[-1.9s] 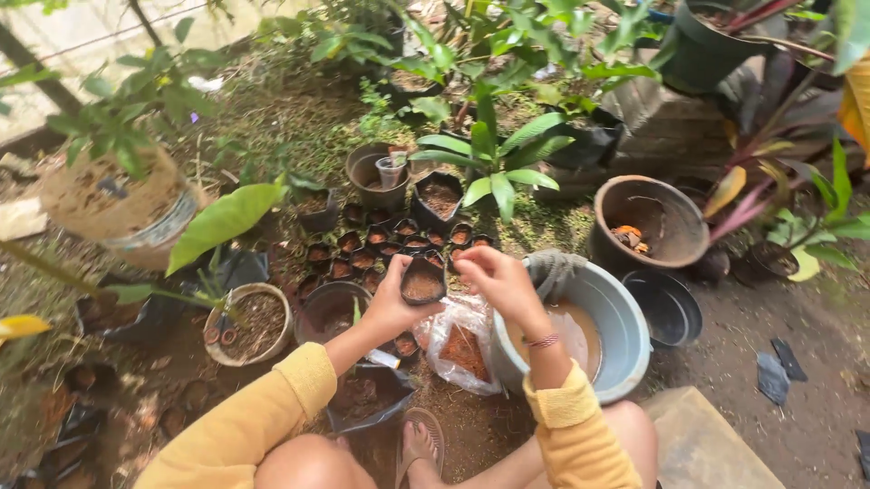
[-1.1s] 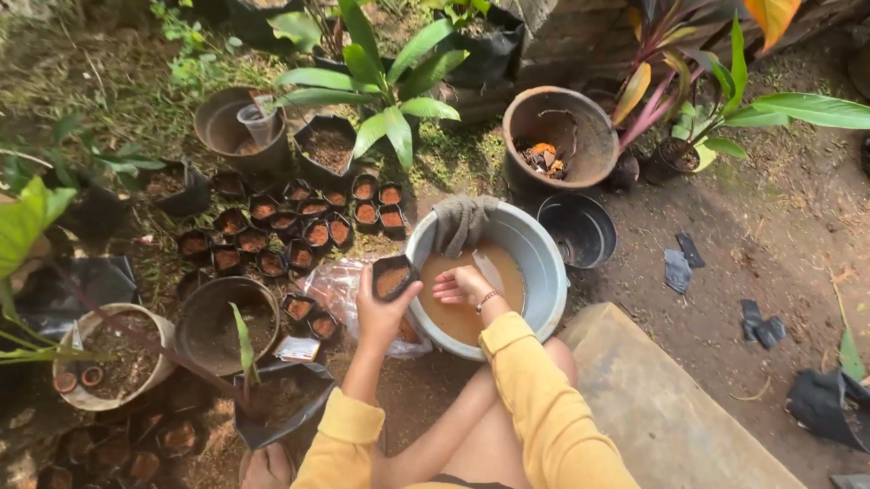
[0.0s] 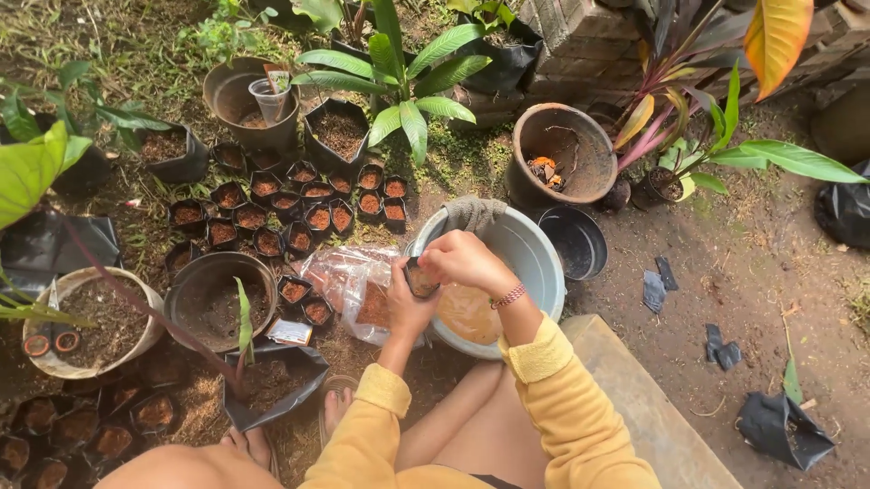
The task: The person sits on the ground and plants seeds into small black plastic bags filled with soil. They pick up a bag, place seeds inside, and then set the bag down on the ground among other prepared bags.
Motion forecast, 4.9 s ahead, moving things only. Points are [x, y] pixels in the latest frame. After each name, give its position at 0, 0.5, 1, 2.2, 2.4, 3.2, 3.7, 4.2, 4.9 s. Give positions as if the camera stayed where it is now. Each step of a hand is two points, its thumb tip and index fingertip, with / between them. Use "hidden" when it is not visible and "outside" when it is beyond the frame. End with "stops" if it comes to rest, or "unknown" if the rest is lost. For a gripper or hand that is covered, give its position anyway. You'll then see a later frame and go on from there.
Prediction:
right hand: [430, 254]/[424, 271] [459, 275]/[454, 285] [460, 266]/[455, 279] [447, 287]/[456, 290] [456, 277]/[456, 289] [443, 255]/[444, 271] [447, 300]/[455, 314] [438, 247]/[432, 266] [447, 301]/[454, 311]

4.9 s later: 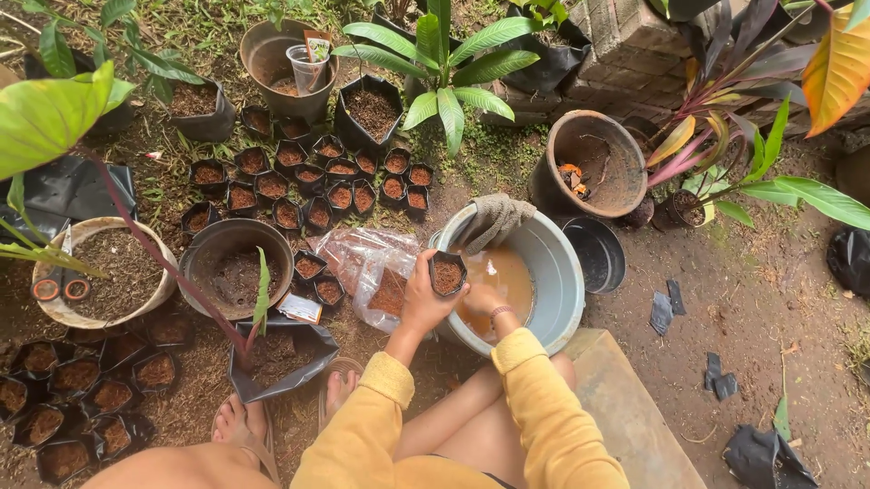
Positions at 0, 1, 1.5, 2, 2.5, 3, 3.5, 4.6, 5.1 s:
small black soil-filled bag: [447, 274] [453, 276] [450, 278] [450, 275] [453, 275] [450, 273] [445, 274] [147, 279] outside
left hand: [468, 289]/[440, 251] [458, 290]/[445, 255] [464, 292]/[444, 253] [462, 291]/[444, 253] [464, 291]/[444, 252] [469, 288]/[441, 251] [466, 286]/[439, 251] [226, 303]/[158, 229] outside
right hand: [463, 294]/[468, 304] [493, 248]/[478, 253] [463, 282]/[463, 284] [469, 258]/[460, 274] [486, 242]/[469, 238] [467, 283]/[465, 286] [448, 249]/[443, 259] [319, 262]/[296, 232] [134, 409]/[116, 394]

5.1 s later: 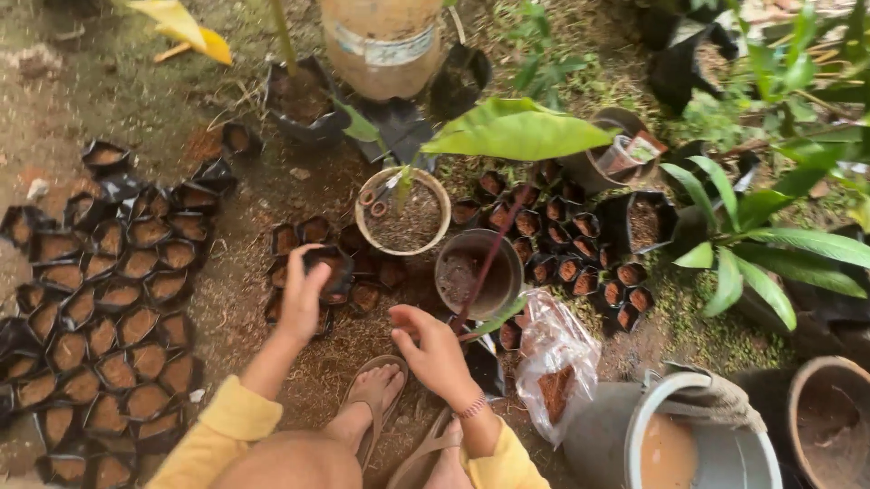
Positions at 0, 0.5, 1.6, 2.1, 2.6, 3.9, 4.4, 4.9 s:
small black soil-filled bag: [328, 272] [352, 287] [325, 224] [325, 204] [333, 209] stops
small black soil-filled bag: [213, 177] [213, 177] [213, 177] [213, 177] [213, 177] [207, 187] [227, 190] [248, 206]
left hand: [326, 263]/[325, 247] [358, 292]/[353, 272] [315, 221]/[310, 218] [317, 203]/[314, 200] [322, 217]/[320, 207] [254, 215]/[235, 202] [261, 222]/[255, 207] [288, 244]/[276, 229]
right hand: [397, 333]/[391, 312] [369, 295]/[374, 280] [328, 262]/[325, 232] [327, 245]/[333, 206] [333, 252]/[341, 219] [326, 260]/[323, 232] [320, 260]/[318, 234] [317, 253]/[318, 232]

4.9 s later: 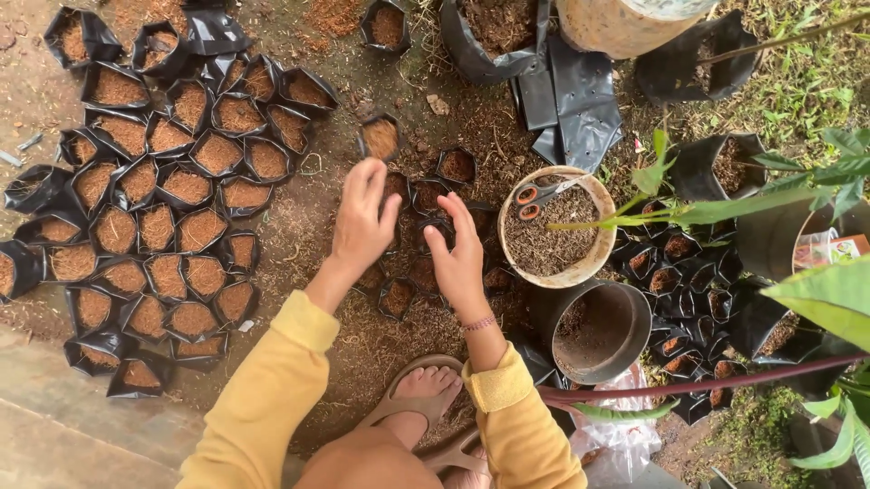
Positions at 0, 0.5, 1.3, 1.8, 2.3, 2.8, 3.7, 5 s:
small black soil-filled bag: [379, 139] [489, 277] outside outside outside outside outside outside
left hand: [396, 191]/[390, 164] [465, 328]/[472, 301] outside outside outside outside outside outside
right hand: [430, 227]/[440, 196] [499, 262]/[497, 231] outside outside outside outside outside [615, 484]/[622, 470]

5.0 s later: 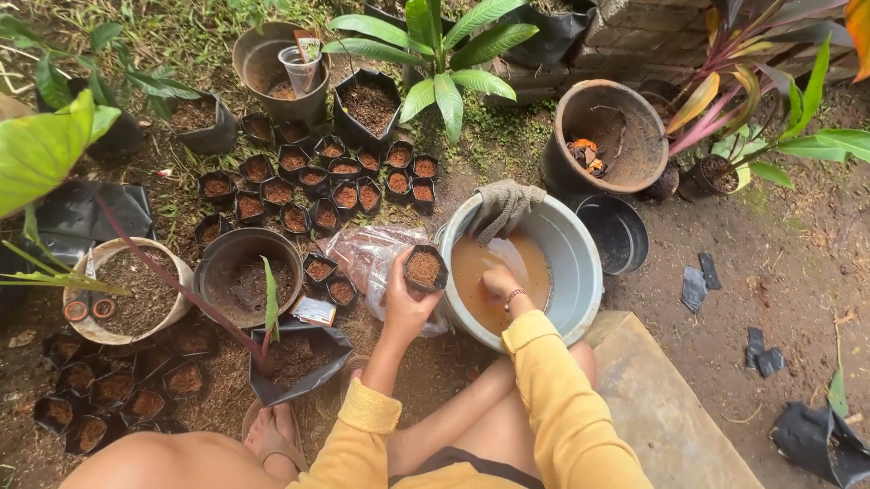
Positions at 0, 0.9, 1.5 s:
small black soil-filled bag: [424, 269] [433, 277] [413, 285]
left hand: [446, 292]/[417, 247] [454, 295]/[424, 257] [434, 304]/[405, 263]
right hand: [479, 279]/[480, 266] [443, 255]/[435, 269] [481, 264]/[487, 270]

